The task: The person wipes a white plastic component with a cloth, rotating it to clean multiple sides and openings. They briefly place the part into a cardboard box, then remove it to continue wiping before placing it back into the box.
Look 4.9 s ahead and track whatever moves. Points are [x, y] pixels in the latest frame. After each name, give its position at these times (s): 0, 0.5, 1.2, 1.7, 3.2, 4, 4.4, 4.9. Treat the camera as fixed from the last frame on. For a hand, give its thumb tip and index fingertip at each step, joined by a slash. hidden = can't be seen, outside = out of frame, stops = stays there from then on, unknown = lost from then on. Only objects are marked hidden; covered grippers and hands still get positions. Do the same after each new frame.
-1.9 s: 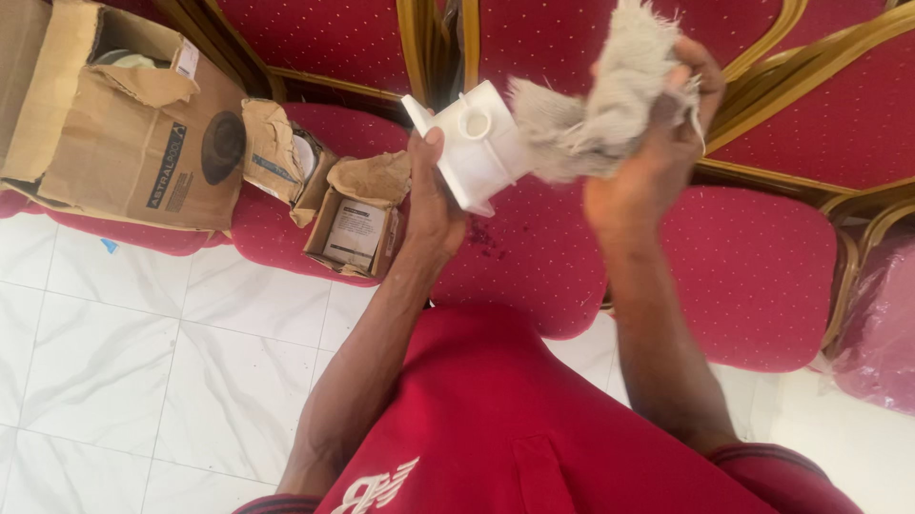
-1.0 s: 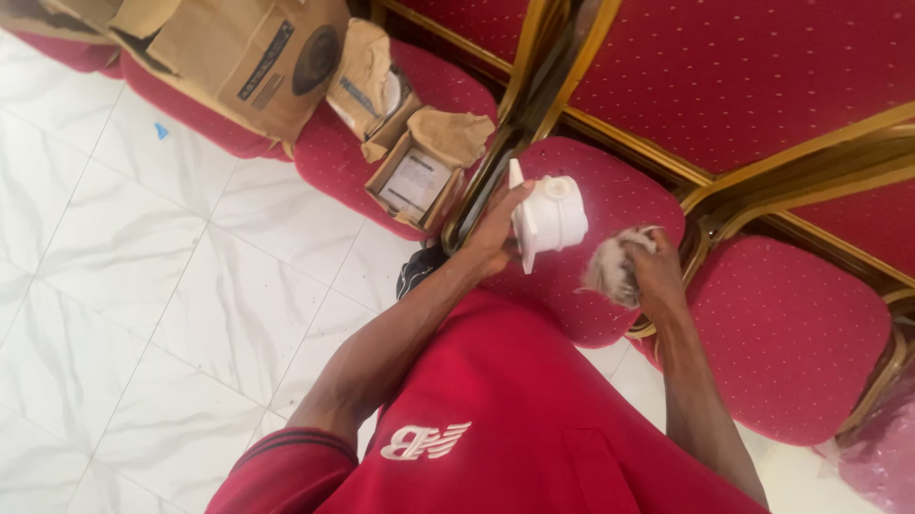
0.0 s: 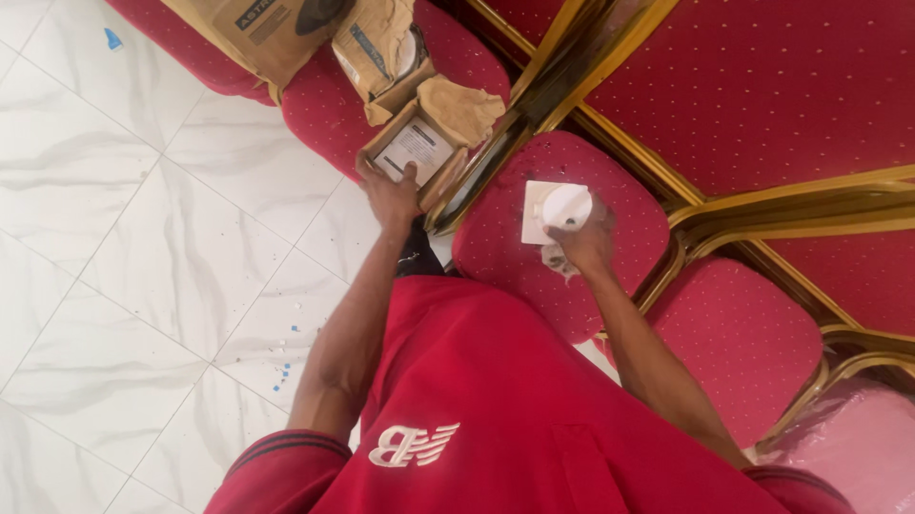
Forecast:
grey cloth rag: [559, 258] [570, 207] [578, 221] stops
small cardboard box with crumpled lid: [422, 144] [427, 137] [320, 159] [92, 397] outside [153, 409] [180, 368] [131, 344]
printed paper leaflet: [413, 151] [413, 151] [413, 151] [413, 151] [413, 151] [413, 151] [269, 265] [142, 424]
left hand: [411, 165]/[358, 146] [397, 183]/[376, 166] [309, 232]/[301, 214] [90, 459]/[128, 372] [69, 485]/[39, 450] outside [124, 503]/[106, 505] outside
right hand: [545, 230]/[596, 190] [561, 192]/[580, 165] [328, 242]/[354, 153] [151, 458]/[88, 413] outside [150, 457]/[143, 403] [187, 422]/[181, 362] [148, 383]/[94, 353]

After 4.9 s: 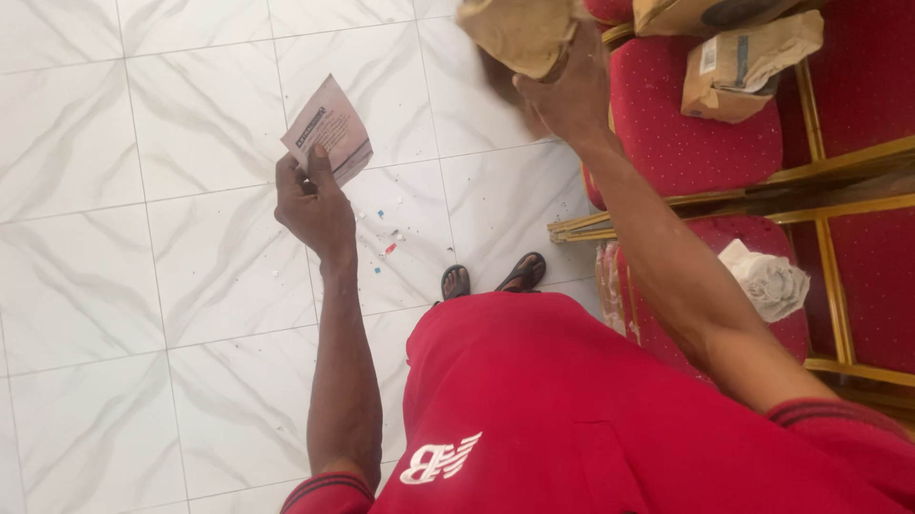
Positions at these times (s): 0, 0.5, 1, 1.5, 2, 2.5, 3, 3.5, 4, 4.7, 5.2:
white plastic component with square plate: [743, 270] [743, 270] [743, 270] [743, 270] [743, 270] [743, 270] [743, 270] [743, 270] [764, 252] [823, 206] [803, 217]
grey cloth rag: [773, 287] [773, 287] [773, 287] [773, 287] [773, 287] [773, 287] [773, 287] [773, 287] [796, 290] [834, 213] [899, 206]
small cardboard box with crumpled lid: [522, 43] [520, 102] [654, 152] [749, 160] [778, 154] [741, 150] [732, 151] [787, 139] [778, 140] stops
printed paper leaflet: [329, 134] [452, 156] [613, 158] [731, 164] [730, 179] [720, 169] [720, 153] [770, 135] [761, 145] stops
left hand: [312, 149]/[315, 153] [423, 138]/[422, 135] [622, 133]/[623, 130] [737, 146]/[745, 138] [723, 177]/[746, 150] [725, 156]/[735, 151] [705, 172]/[700, 170] [777, 164]/[780, 160] [833, 188]/[817, 203] [888, 157]/[876, 164] [910, 164]/[903, 170]
right hand: [519, 73]/[573, 7] [535, 119]/[564, 86] [670, 160]/[694, 147] [781, 171]/[783, 175] [806, 161]/[819, 170] [778, 157]/[771, 170] [872, 173]/[855, 181] [837, 258]/[871, 255] [860, 269]/[822, 253] [855, 237]/[865, 208] [907, 199]/outside

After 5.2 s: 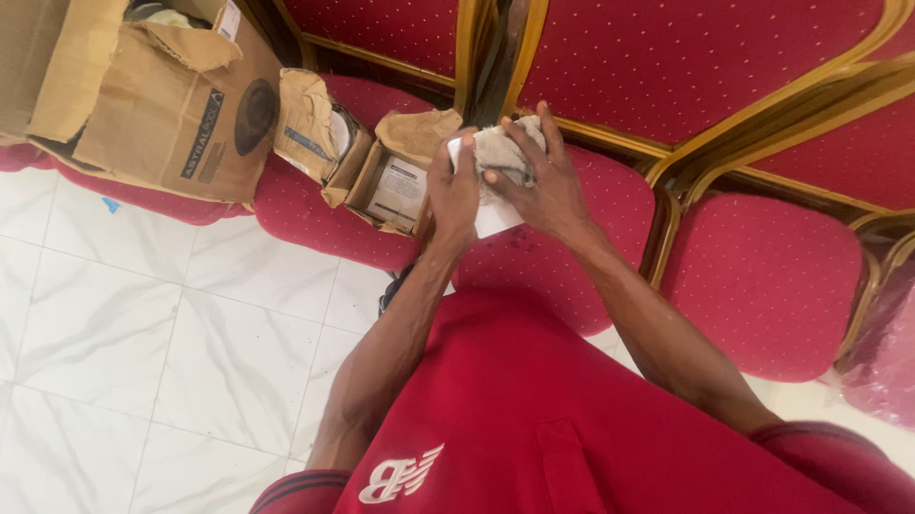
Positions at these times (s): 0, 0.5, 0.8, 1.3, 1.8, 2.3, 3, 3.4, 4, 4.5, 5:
white plastic component with square plate: [489, 193] [494, 183] [494, 201] [486, 168] [499, 179] [523, 139] [539, 142] [491, 121] [546, 214] [544, 206] [527, 197]
grey cloth rag: [508, 150] [514, 138] [484, 156] [561, 125] [582, 158] [546, 61] [625, 106] [551, 225] [543, 135] [548, 137] [645, 158]
left hand: [463, 143]/[472, 133] [466, 180]/[466, 153] [473, 186]/[484, 168] [440, 174]/[464, 155] [457, 166]/[490, 150] [478, 132]/[501, 108] [504, 126]/[495, 90] [430, 116]/[477, 87] [511, 189]/[528, 149] [514, 179]/[525, 96] [502, 173]/[510, 106]
right hand: [497, 167]/[513, 115] [520, 150]/[519, 135] [492, 155]/[484, 119] [556, 134]/[562, 100] [586, 169]/[586, 124] [558, 68]/[554, 55] [583, 126]/[616, 89] [529, 222]/[553, 172] [544, 116]/[534, 112] [550, 142]/[537, 137] [632, 177]/[619, 177]

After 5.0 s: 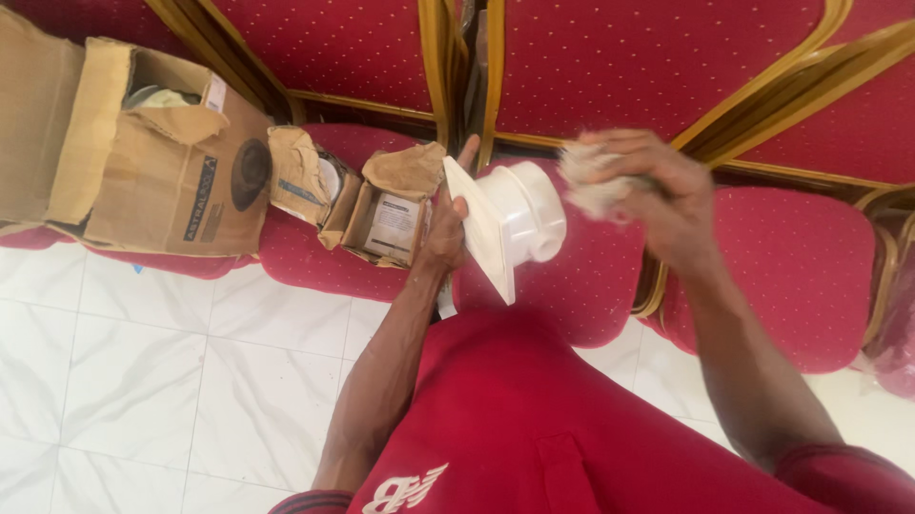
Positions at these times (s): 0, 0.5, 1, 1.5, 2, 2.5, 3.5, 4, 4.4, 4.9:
white plastic component with square plate: [505, 221] [507, 231] [497, 183] [474, 170] [473, 147] [484, 181] [456, 173] [436, 158] [439, 143] [458, 144]
grey cloth rag: [598, 178] [560, 170] [549, 153] [520, 143] [512, 119] [582, 120] [538, 223] [516, 215] [595, 98] [499, 157]
left hand: [467, 207]/[474, 138] [484, 192]/[483, 132] [474, 168]/[460, 124] [415, 158]/[443, 132] [443, 147]/[431, 110] [431, 167]/[440, 135] [411, 169]/[440, 151] [405, 162]/[426, 135] [399, 152]/[428, 124] [407, 157]/[436, 128]
right hand: [587, 199]/[574, 200] [561, 139]/[542, 144] [554, 152]/[545, 128] [515, 175]/[507, 147] [510, 151]/[510, 123] [581, 129]/[574, 101] [556, 220]/[539, 193] [520, 236]/[505, 216] [539, 163]/[551, 122] [498, 205]/[473, 183]

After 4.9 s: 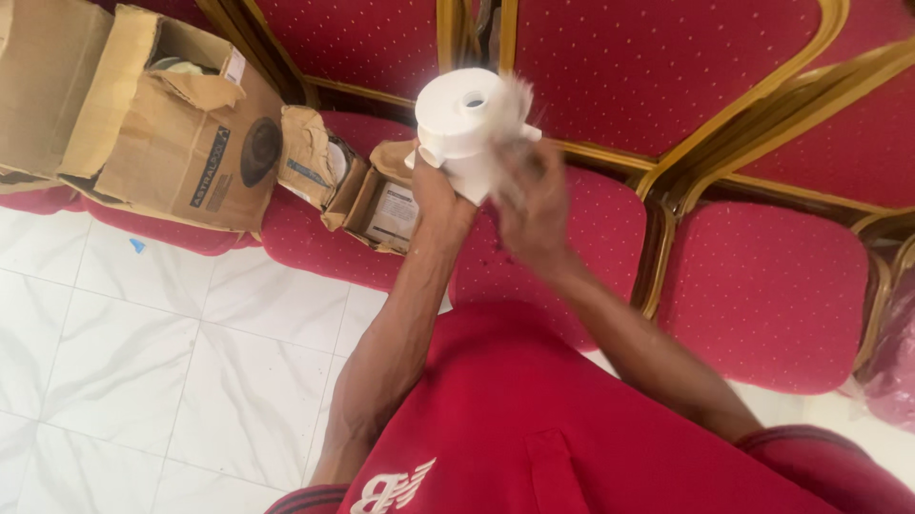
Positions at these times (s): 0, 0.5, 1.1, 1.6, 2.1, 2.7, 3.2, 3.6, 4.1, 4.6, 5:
white plastic component with square plate: [469, 128] [451, 168] [410, 154] [328, 230] [313, 252] [263, 233] [251, 245] [229, 252] [224, 233] [226, 232] [206, 216]
grey cloth rag: [508, 128] [474, 129] [489, 199] [572, 244] [541, 252] stops
left hand: [419, 135]/[449, 111] [415, 149]/[430, 136] [365, 153]/[390, 139] [305, 236]/[326, 214] [374, 231]/[385, 215] [437, 222]/[460, 220] [366, 226]/[395, 214] [370, 236]/[385, 224] [362, 231]/[357, 231] [358, 239]/[342, 227] [359, 240]/[347, 224]
right hand: [503, 183]/[480, 157] [470, 179]/[459, 141] [510, 225]/[493, 193] [566, 254]/[563, 228] [415, 222]/[403, 207] [458, 190]/[454, 170] [427, 184]/[422, 186] [398, 255]/[411, 192] [389, 219]/[409, 162] [358, 208]/[371, 172] [353, 198]/[363, 168]

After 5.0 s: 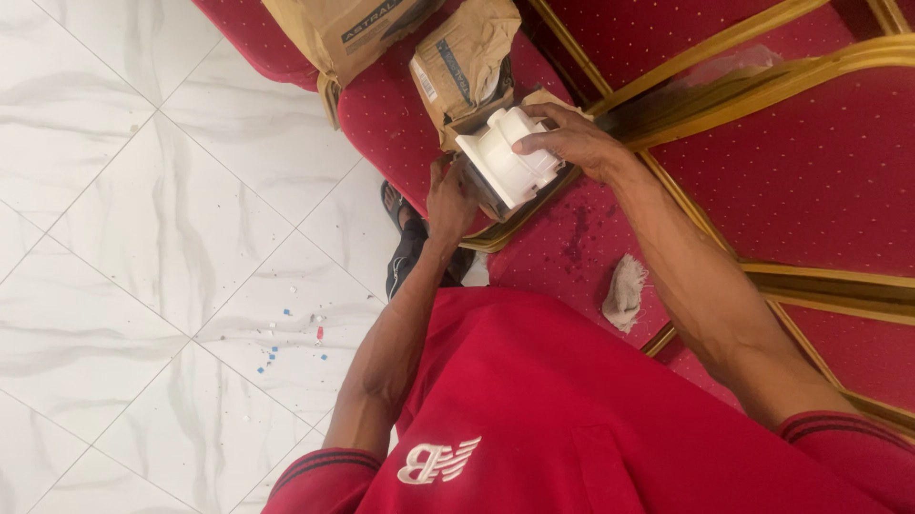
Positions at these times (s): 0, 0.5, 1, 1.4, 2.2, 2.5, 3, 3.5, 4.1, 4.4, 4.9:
white plastic component with square plate: [510, 156] [528, 146] [533, 159] [530, 163] [526, 148] [544, 147] [550, 152] [550, 152] hidden hidden hidden
small cardboard box with crumpled lid: [508, 166] [514, 164] [516, 162] [512, 164] [517, 155] [528, 155] [527, 158] [520, 164] [524, 160] [520, 160] [523, 174]
left hand: [468, 182]/[464, 156] [521, 205]/[462, 151] [514, 213]/[460, 153] [497, 205]/[457, 154] [484, 185]/[471, 154] [487, 182]/[474, 152] [488, 186]/[461, 148] [502, 166]/[458, 149] [491, 178]/[463, 154] [508, 175]/[450, 153] [514, 176]/[472, 153]
right hand: [518, 151]/[524, 113] [527, 139]/[537, 115] [520, 173]/[540, 114] [511, 179]/[533, 115] [491, 193]/[520, 126] [505, 195]/[522, 138] [579, 121]/[574, 117] [559, 217]/[529, 182] [510, 201]/[503, 178] [501, 231]/[500, 181] [556, 173]/[563, 155]

